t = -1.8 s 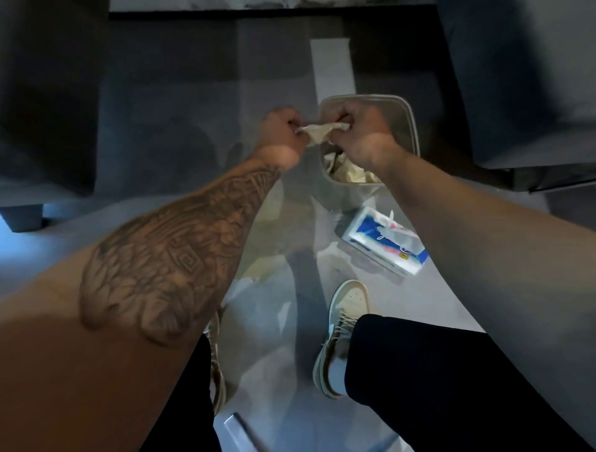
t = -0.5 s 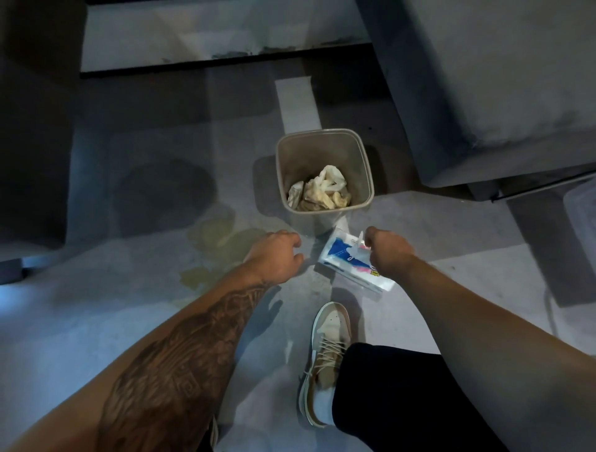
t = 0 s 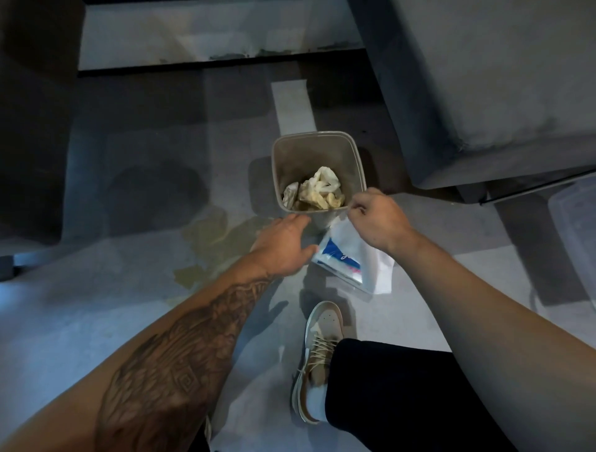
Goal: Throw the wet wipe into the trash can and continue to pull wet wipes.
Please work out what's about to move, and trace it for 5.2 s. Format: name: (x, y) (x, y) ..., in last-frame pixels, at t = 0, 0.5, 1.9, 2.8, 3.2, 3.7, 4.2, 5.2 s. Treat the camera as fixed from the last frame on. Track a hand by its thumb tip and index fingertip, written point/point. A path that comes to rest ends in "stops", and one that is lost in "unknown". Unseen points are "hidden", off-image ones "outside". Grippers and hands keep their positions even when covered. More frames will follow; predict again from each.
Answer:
white wet wipes: (366, 252) (302, 250) (226, 255) (121, 255) (138, 240) (133, 242) (144, 233) (186, 267)
left hand: (319, 245)/(310, 215) (292, 227)/(288, 232) (215, 241)/(211, 229) (100, 237)/(137, 243) (111, 232)/(129, 235) (113, 212)/(153, 222) (113, 223)/(129, 222) (154, 281)/(158, 282)
right hand: (352, 209)/(347, 215) (335, 225)/(328, 223) (283, 214)/(280, 204) (119, 259)/(104, 215) (158, 216)/(151, 201) (126, 250)/(124, 228) (164, 205)/(195, 193) (211, 264)/(213, 260)

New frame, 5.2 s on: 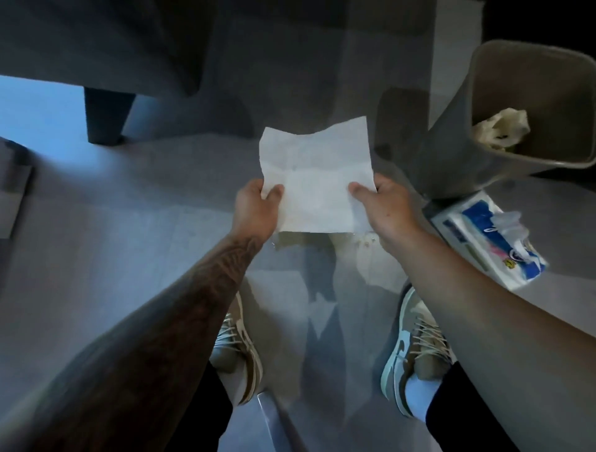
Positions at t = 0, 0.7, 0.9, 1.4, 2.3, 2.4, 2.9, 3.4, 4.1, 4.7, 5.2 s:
white wet wipes: (317, 179) (284, 214) (289, 217) (312, 224) (316, 229) (316, 231) (310, 246) (284, 189) (287, 220) (312, 215) (322, 231)
left hand: (277, 184)/(279, 187) (257, 223)/(244, 211) (277, 244)/(271, 212) (304, 256)/(298, 223) (294, 250)/(301, 219) (293, 252)/(301, 222) (292, 257)/(295, 242) (262, 196)/(263, 189) (273, 242)/(269, 219) (287, 229)/(295, 223) (293, 237)/(307, 216)
right hand: (350, 185)/(349, 182) (315, 228)/(310, 228) (315, 231)/(312, 226) (343, 239)/(345, 226) (330, 253)/(315, 221) (330, 253)/(316, 223) (332, 258)/(323, 243) (303, 190)/(297, 182) (312, 233)/(300, 216) (338, 222)/(328, 213) (332, 258)/(330, 242)

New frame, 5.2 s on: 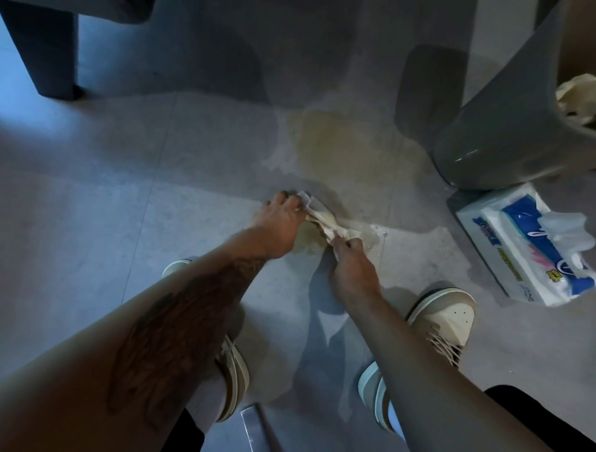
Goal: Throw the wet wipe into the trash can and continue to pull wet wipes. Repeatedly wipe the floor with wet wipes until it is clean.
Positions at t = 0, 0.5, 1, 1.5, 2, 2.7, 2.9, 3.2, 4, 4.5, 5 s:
white wet wipes: (325, 221) (301, 229) (302, 239) (297, 233) (308, 228) (343, 239) (351, 204) (424, 110) (558, 113) stops
white wet wipes: hidden hidden hidden hidden hidden hidden hidden hidden hidden (579, 241) outside
blue and white wipe pack: (524, 245) (524, 245) (524, 245) (524, 245) (524, 245) (524, 245) (524, 245) (524, 245) (524, 245) (524, 245) (536, 244)
left hand: (290, 228)/(308, 203) (269, 253)/(279, 229) (296, 280)/(299, 263) (285, 290)/(293, 275) (296, 233)/(299, 226) (343, 238)/(348, 234) (359, 199)/(364, 187) (482, 89)/(485, 65) outside (545, 240)/(529, 218) outside/(588, 234)
right hand: (335, 255)/(333, 234) (314, 251)/(311, 246) (294, 250)/(302, 257) (295, 244)/(295, 234) (312, 235)/(309, 230) (363, 243)/(360, 237) (388, 209)/(383, 198) (529, 109)/(520, 91) outside (575, 257)/(592, 239) outside

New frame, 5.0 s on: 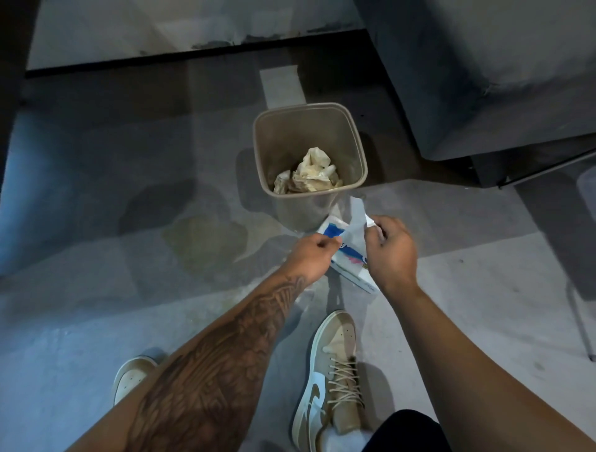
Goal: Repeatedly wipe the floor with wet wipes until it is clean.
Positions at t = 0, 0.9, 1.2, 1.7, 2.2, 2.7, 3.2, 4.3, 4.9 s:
white wet wipes: (358, 226) (298, 270) (288, 280) (272, 277) (256, 272) (194, 293) (182, 253) (188, 247) (201, 275)
left hand: (341, 233)/(338, 243) (264, 244)/(270, 244) (259, 245)/(263, 249) (242, 244)/(249, 253) (232, 260)/(244, 260) (162, 277)/(176, 279) (139, 245)/(149, 245) (179, 277)/(173, 243) (195, 315)/(189, 276)
right hand: (375, 225)/(370, 220) (351, 244)/(364, 229) (365, 226)/(362, 234) (381, 201)/(374, 209) (258, 246)/(256, 245) (160, 299)/(166, 283) (200, 251)/(204, 243) (197, 263)/(192, 239) (213, 293)/(204, 266)

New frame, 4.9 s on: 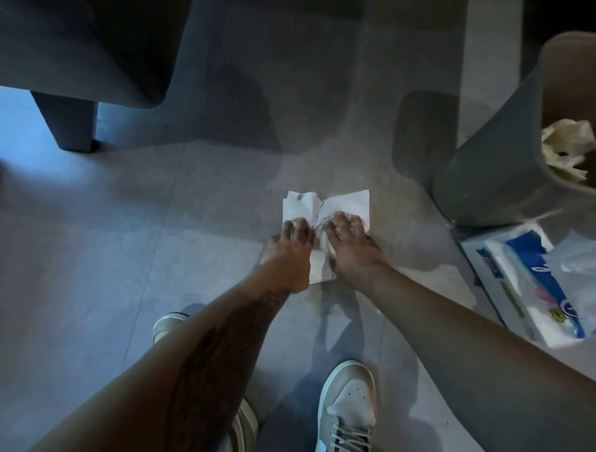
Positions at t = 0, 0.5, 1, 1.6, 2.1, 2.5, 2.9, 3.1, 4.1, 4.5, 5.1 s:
white wet wipes: (323, 229) (323, 245) (316, 265) (291, 242) (311, 270) (322, 294) (318, 281) (332, 257) (381, 175) (366, 213) (423, 197)
gray plastic trash can: (528, 144) (528, 144) (528, 144) (528, 144) (528, 144) (528, 144) (528, 144) (528, 144) (528, 144) (528, 144) (585, 129)
left hand: (304, 272)/(309, 225) (303, 288)/(310, 242) (291, 278)/(297, 262) (263, 253)/(262, 249) (288, 315)/(284, 285) (306, 346)/(300, 310) (304, 331)/(306, 302) (284, 313)/(257, 264) (312, 301)/(284, 246) stops
right hand: (331, 255)/(329, 220) (335, 267)/(328, 236) (337, 274)/(334, 257) (316, 247)/(306, 234) (344, 295)/(337, 268) (332, 317)/(338, 301) (319, 295)/(320, 279) (339, 267)/(335, 250) (384, 188)/(380, 170) (365, 223)/(362, 213) (434, 201)/(427, 186)

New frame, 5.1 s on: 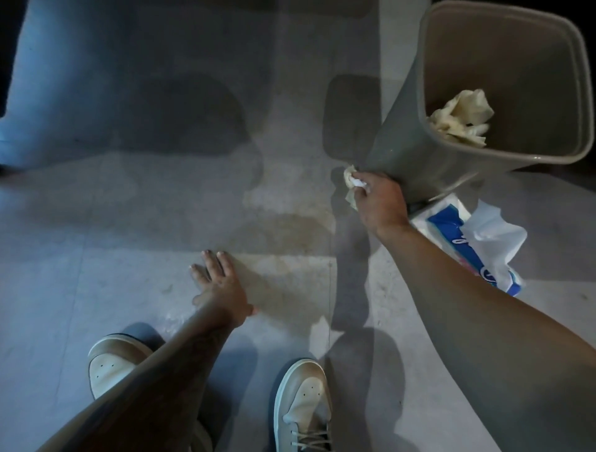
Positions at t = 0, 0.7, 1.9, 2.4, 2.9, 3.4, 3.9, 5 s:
white wet wipes: (355, 185) (311, 222) (309, 242) (279, 247) (420, 86) (525, 98) stops
white wet wipes: (493, 239) (493, 239) (493, 239) (493, 239) (493, 239) (493, 239) (485, 251) (385, 228)
blue and white wipe pack: (466, 244) (466, 244) (466, 244) (466, 244) (466, 244) (466, 244) (466, 244) (413, 270)
gray plastic trash can: (484, 103) (477, 91) stops
left hand: (259, 306)/(217, 251) (259, 306)/(217, 252) (250, 309)/(216, 252) (272, 259)/(269, 245) (430, 91)/(431, 68) (548, 136)/(523, 95) (456, 285)/(427, 258) (371, 227)/(381, 207)
right hand: (360, 187)/(354, 173) (318, 236)/(306, 223) (306, 266)/(300, 255) (280, 262)/(270, 256) (484, 78)/(491, 61) outside (502, 283)/(503, 261) (486, 280)/(494, 266)

